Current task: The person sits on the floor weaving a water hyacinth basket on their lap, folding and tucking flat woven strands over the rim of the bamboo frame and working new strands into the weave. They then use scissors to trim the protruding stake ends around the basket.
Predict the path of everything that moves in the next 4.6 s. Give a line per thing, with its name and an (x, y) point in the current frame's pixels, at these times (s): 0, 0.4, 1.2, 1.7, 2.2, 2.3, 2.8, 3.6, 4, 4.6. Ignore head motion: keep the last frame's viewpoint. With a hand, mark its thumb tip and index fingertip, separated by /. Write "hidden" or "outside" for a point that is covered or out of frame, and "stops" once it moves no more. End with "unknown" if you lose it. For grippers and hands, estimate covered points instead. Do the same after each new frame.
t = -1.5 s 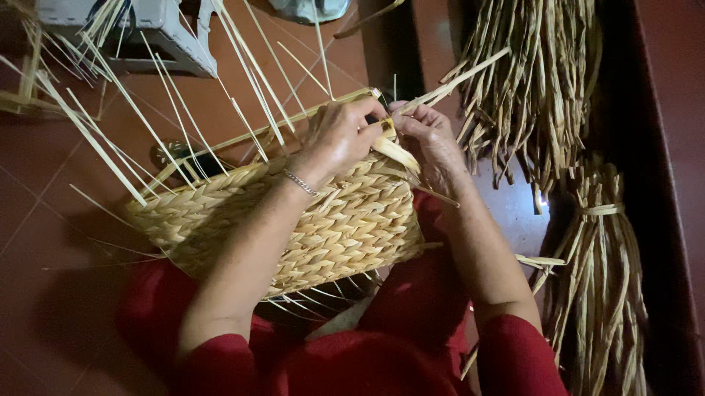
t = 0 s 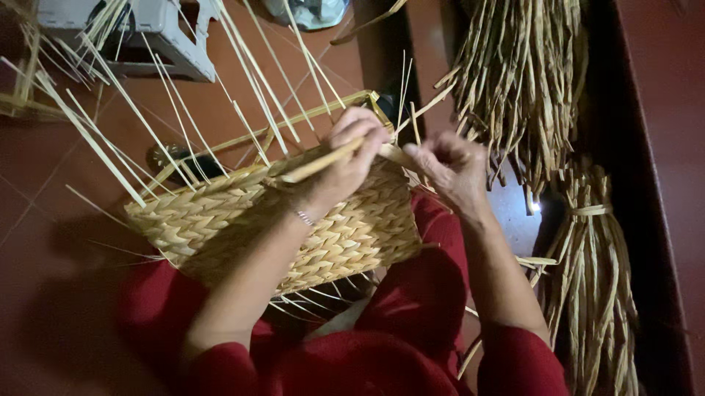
left hand: (382, 131)/(389, 132) (326, 123)/(365, 148) (322, 129)/(355, 154) (324, 132)/(349, 162) (336, 148)/(347, 176) (366, 173)/(371, 186) (381, 89)/(392, 84) (364, 134)/(374, 122) (357, 133)/(353, 134) (345, 141)/(338, 138)
right hand: (409, 154)/(414, 161) (420, 158)/(427, 128) (436, 169)/(440, 170) (403, 128)/(406, 119) (410, 115)/(410, 127) (407, 114)/(409, 127) (403, 113)/(401, 126) (401, 120)/(389, 130) (400, 116)/(392, 129) (391, 120)/(385, 137)

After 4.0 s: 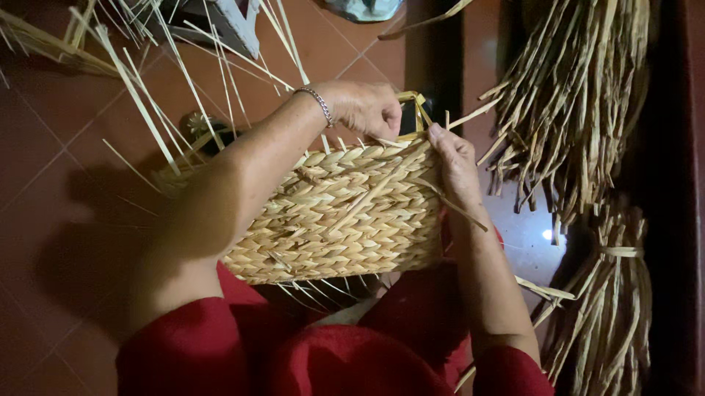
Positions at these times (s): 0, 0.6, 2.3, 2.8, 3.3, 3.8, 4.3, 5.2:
woven water hyacinth basket: (306, 206) (301, 208) (309, 203) (325, 195) (318, 196) (308, 194) (293, 188) (289, 191)
left hand: (389, 140)/(384, 139) (375, 146)/(368, 142) (358, 64)/(364, 43) (192, 205)/(183, 202) (189, 184)/(198, 182) (166, 184)/(184, 177) (173, 181)/(194, 169) (161, 185)/(174, 180)
right hand: (436, 130)/(425, 141) (426, 132)/(416, 147) (449, 120)/(440, 133) (503, 144)/(502, 135) (455, 127)/(456, 116) (481, 112)/(471, 126) (507, 201)/(497, 190) (484, 226)/(478, 228)

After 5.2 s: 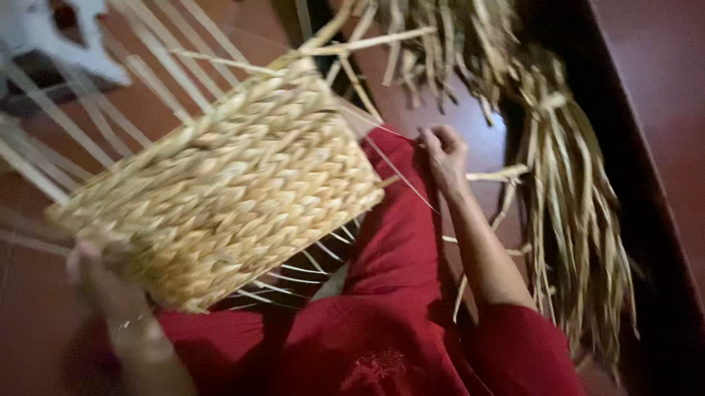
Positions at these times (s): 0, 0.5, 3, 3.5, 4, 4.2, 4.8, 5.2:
woven water hyacinth basket: (229, 185) (268, 164) hidden hidden hidden (329, 180) (227, 177) (227, 177)
large black-handled scissors: hidden hidden hidden hidden hidden hidden (163, 244) (320, 201)
left hand: (89, 237)/(102, 227) (125, 212)/(127, 209) (66, 88)/(33, 75) (72, 63)/(55, 70) unknown
right hand: (424, 130)/(422, 134) (391, 101)/(388, 110) unknown

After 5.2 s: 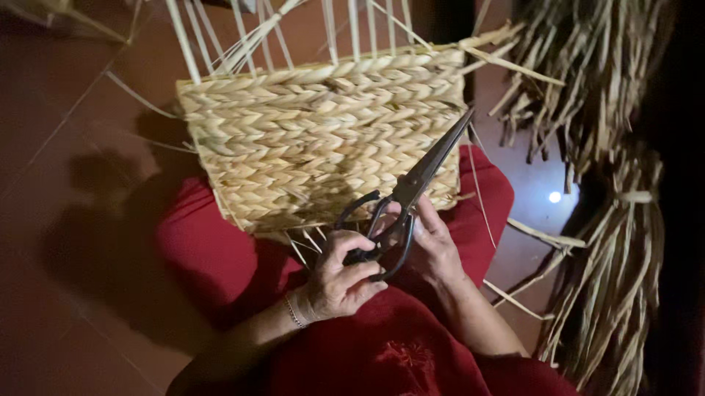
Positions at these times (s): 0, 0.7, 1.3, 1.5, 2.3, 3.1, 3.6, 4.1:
large black-handled scissors: (401, 198) (491, 200) (455, 163) (440, 155) (433, 146) (435, 139) (441, 146) (458, 151)
left hand: (385, 287)/(380, 266) (379, 125)/(380, 114) (373, 112)/(371, 112) (371, 112)/(371, 112) (375, 106)/(369, 108) (379, 106)/(371, 109) (376, 95)/(369, 98) (369, 128)/(367, 118)
right hand: (415, 219)/(399, 190) (489, 227)/(501, 187) (461, 189)/(467, 153) (455, 175)/(449, 139) (446, 161)/(441, 126) (438, 163)/(439, 118) (465, 148)/(445, 119) (461, 173)/(469, 134)

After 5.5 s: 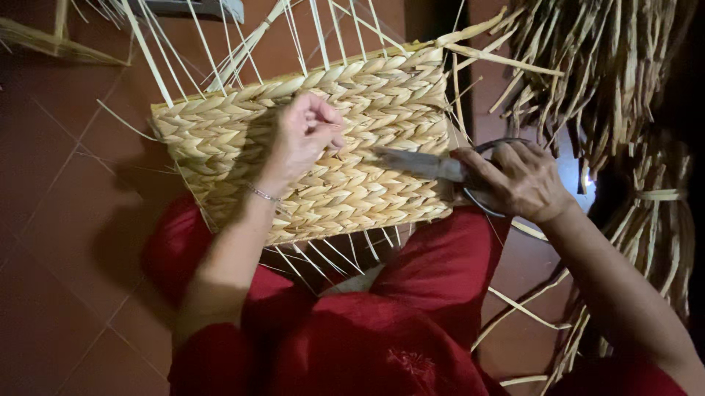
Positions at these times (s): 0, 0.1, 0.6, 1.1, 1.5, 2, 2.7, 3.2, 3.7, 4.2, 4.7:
large black-handled scissors: (454, 169) (466, 174) (501, 172) (479, 145) (467, 140) (474, 146) (482, 130) (477, 127) (483, 144) (490, 156) (444, 126)
left hand: (337, 120)/(333, 117) (348, 118)/(345, 113) (422, 101)/(416, 111) (402, 89)/(406, 91) (404, 95)/(407, 99) (394, 76)/(392, 74) (400, 70)/(400, 74) (411, 74)/(409, 76) (404, 68)/(404, 74) (357, 207)/(359, 204) (328, 146)/(321, 146)
right hand: (468, 185)/(463, 145) (478, 192)/(476, 153) (501, 196)/(514, 159) (481, 169)/(495, 132) (468, 163)/(479, 123) (471, 170)/(485, 129) (482, 160)/(501, 120) (483, 154)/(496, 117) (480, 163)/(500, 121) (490, 184)/(505, 143) (459, 146)/(452, 114)

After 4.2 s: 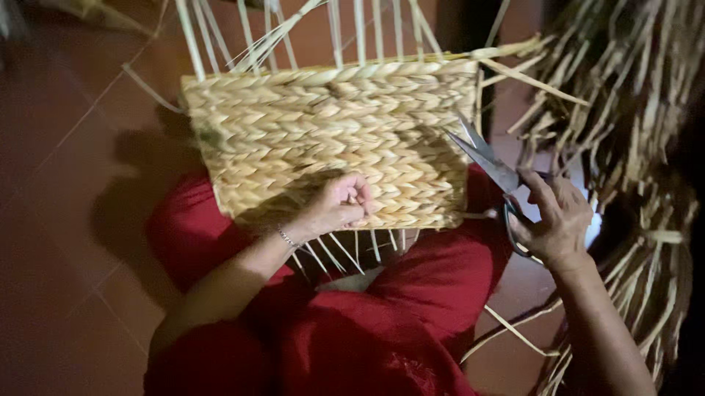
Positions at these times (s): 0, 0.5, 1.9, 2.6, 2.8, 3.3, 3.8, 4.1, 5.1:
woven water hyacinth basket: (336, 145) (336, 145) (336, 145) (344, 141) (342, 140) (347, 141) stops
large black-handled scissors: (504, 179) (464, 144) (442, 122) (428, 123) (423, 119) (444, 140) (438, 152) (435, 145) (380, 117)
left hand: (366, 211)/(368, 208) (346, 147)/(340, 146) (324, 41)/(322, 43) (336, 98)/(335, 107) (339, 98)/(334, 102) (306, 101)/(304, 100) (306, 114)/(304, 115) (345, 98)/(345, 95) (320, 78)/(317, 81)
right hand: (500, 207)/(522, 169) (476, 165)/(475, 133) (446, 137)/(446, 98) (453, 140)/(438, 106) (449, 128)/(430, 97) (453, 156)/(449, 122) (455, 175)/(448, 139) (451, 167)/(445, 130) (401, 130)/(379, 93)

